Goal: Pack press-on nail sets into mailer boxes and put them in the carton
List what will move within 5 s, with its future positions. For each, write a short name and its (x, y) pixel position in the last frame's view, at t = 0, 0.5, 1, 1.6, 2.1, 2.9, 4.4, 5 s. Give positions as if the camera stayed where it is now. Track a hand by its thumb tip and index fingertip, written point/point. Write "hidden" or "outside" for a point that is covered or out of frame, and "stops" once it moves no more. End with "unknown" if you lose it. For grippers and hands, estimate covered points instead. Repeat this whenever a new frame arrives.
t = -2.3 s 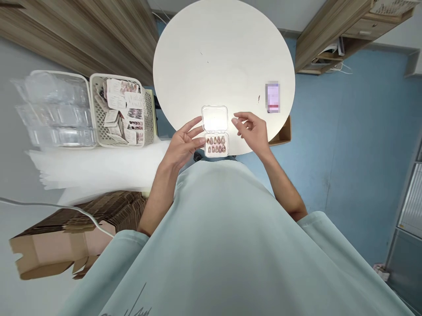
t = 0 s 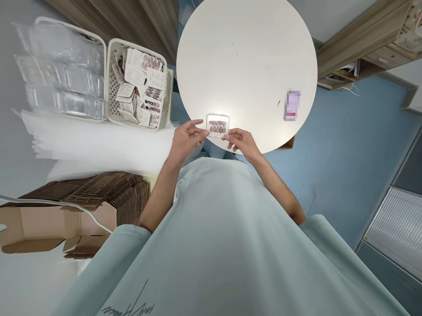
clear plastic case of press-on nails: (218, 126) (202, 120) (206, 125) (201, 125) (189, 128) (189, 128) hidden (206, 125)
white foam wrapping sheet: hidden hidden hidden hidden hidden (119, 147) (247, 105) (239, 106)
left hand: (210, 131)/(203, 121) (198, 123)/(193, 121) (201, 129)/(201, 126) (182, 133)/(183, 128) (143, 147)/(126, 140) (135, 157)/(140, 155) (236, 105)/(227, 104) (212, 130)/(208, 122)
right hand: (221, 134)/(226, 136) (206, 126)/(209, 128) (210, 131)/(211, 132) (207, 130)/(208, 131) (152, 137)/(155, 136) (132, 150)/(143, 139) (261, 122)/(263, 130) (260, 121)/(263, 126)

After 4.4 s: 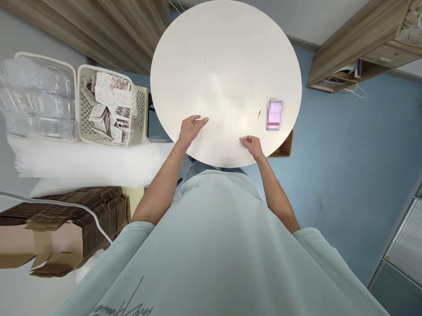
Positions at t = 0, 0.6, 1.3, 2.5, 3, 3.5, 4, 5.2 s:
clear plastic case of press-on nails: hidden (185, 140) (214, 140) hidden (223, 145) (223, 145) hidden hidden
white foam wrapping sheet: (221, 118) (218, 119) (225, 119) (224, 124) (223, 128) (224, 127) (224, 128) (222, 132)
left hand: (208, 120)/(202, 118) (190, 144)/(186, 137) (214, 148)/(215, 133) (217, 141)/(217, 146) (215, 144)/(216, 145) (214, 144)/(214, 145) (225, 155)/(226, 146) (220, 154)/(222, 146)
right hand: (237, 136)/(242, 143) (241, 133)/(245, 139) (247, 148)/(245, 145) (220, 151)/(220, 155) (228, 149)/(229, 150) (227, 148)/(228, 149) (228, 147)/(229, 149) (232, 152)/(227, 146)

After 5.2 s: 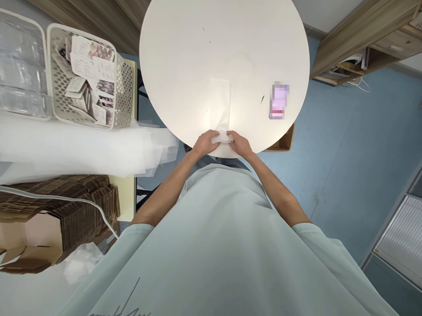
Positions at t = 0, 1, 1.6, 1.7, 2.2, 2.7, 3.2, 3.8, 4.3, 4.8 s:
white foam wrapping sheet: (221, 118) (219, 112) (220, 115) (220, 116) (222, 122) (222, 118) (223, 120) (223, 134) stops
left hand: (218, 142)/(220, 134) (216, 127)/(219, 115) (217, 134)/(220, 120) (218, 138)/(220, 123) (219, 140)/(218, 132) (217, 126)/(214, 127) (218, 130)/(221, 120) (218, 142)/(218, 137) (218, 132)/(217, 137) (215, 139)/(208, 137)
right hand: (231, 141)/(226, 135) (223, 124)/(221, 116) (222, 136)/(220, 121) (223, 138)/(221, 124) (225, 140)/(224, 133) (228, 126)/(229, 126) (225, 135)/(221, 125) (228, 143)/(225, 137) (228, 126)/(226, 120) (228, 136)/(229, 132)

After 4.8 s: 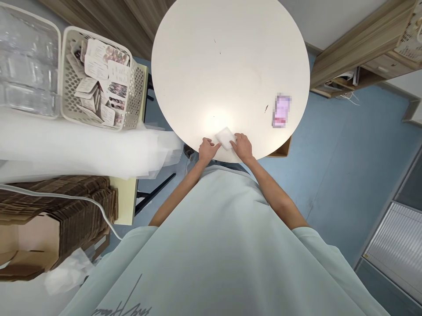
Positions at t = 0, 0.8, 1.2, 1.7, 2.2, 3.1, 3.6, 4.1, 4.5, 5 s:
white foam wrapping sheet: (226, 138) (190, 130) stops
brown cardboard mailer box: (28, 244) (28, 244) (28, 244) (28, 244) (28, 244) (12, 231) outside outside (189, 128) (227, 118)
left hand: (220, 144)/(212, 141) (184, 136)/(184, 130) (174, 142)/(176, 138) (152, 168)/(154, 167) (66, 215)/(63, 213) (61, 227)/(74, 213) outside (51, 255)/(21, 264) (199, 154)/(216, 146) (223, 142)/(234, 139)
right hand: (232, 141)/(233, 137) (194, 136)/(198, 134) (197, 139)/(200, 138) (199, 147)/(200, 148) (160, 173)/(166, 170) (89, 226)/(80, 220) (64, 237)/(62, 225) outside/(5, 182) (230, 141)/(232, 130) (250, 136)/(251, 134)

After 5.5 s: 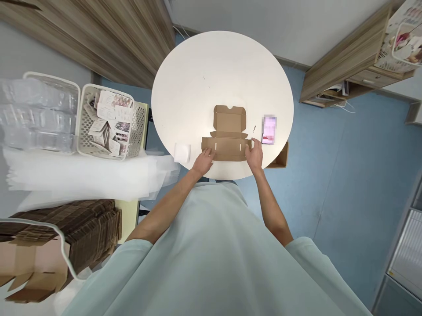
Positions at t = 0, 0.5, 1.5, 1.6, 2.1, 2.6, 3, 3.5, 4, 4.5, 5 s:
brown cardboard mailer box: (229, 139) (225, 138) (227, 141) (227, 141) (223, 142) (222, 143) stops
left hand: (210, 162)/(215, 153) (208, 160)/(212, 156) (203, 151)/(199, 145) (203, 151)/(202, 150) (211, 155)/(208, 152) (208, 157)/(207, 156) (207, 156)/(207, 155) (207, 157)/(208, 155) (207, 159)/(207, 158) (185, 154)/(180, 150) (185, 155)/(179, 153)
right hand: (247, 145)/(250, 138) (234, 140)/(240, 124) (230, 163)/(234, 141) (230, 163)/(234, 141) (226, 164)/(230, 140) (224, 164)/(229, 141) (243, 155)/(245, 153) (230, 155)/(232, 155) (237, 156)/(233, 156) (237, 156)/(240, 157) (235, 160)/(236, 160)

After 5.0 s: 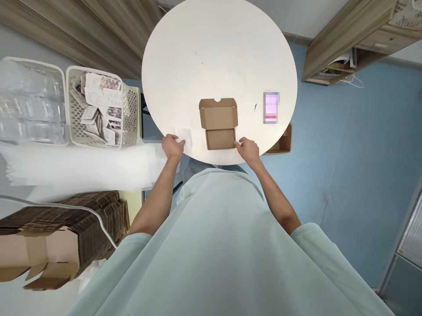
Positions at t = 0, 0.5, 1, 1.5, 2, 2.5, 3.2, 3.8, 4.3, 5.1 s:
white foam wrapping sheet: (184, 138) (214, 138) (221, 136) (220, 134) (215, 129) (215, 129) hidden hidden hidden hidden
brown cardboard mailer box: (220, 126) (220, 126) (220, 126) (220, 126) (217, 123) (217, 120) (220, 132) (221, 135) stops
left hand: (184, 141)/(177, 139) (211, 143)/(205, 142) (217, 141)/(215, 138) (219, 145)/(218, 139) (204, 118)/(193, 110) (208, 116)/(195, 102) (207, 146)/(205, 131) (207, 152)/(209, 144) (211, 151)/(210, 140) (207, 140)/(205, 137)
right hand: (236, 142)/(238, 143) (222, 141)/(226, 139) (228, 140)/(226, 138) (228, 143)/(225, 140) (227, 109)/(234, 105) (229, 112)/(235, 100) (235, 146)/(235, 130) (236, 151)/(233, 145) (236, 149)/(234, 145) (236, 137)/(236, 140)

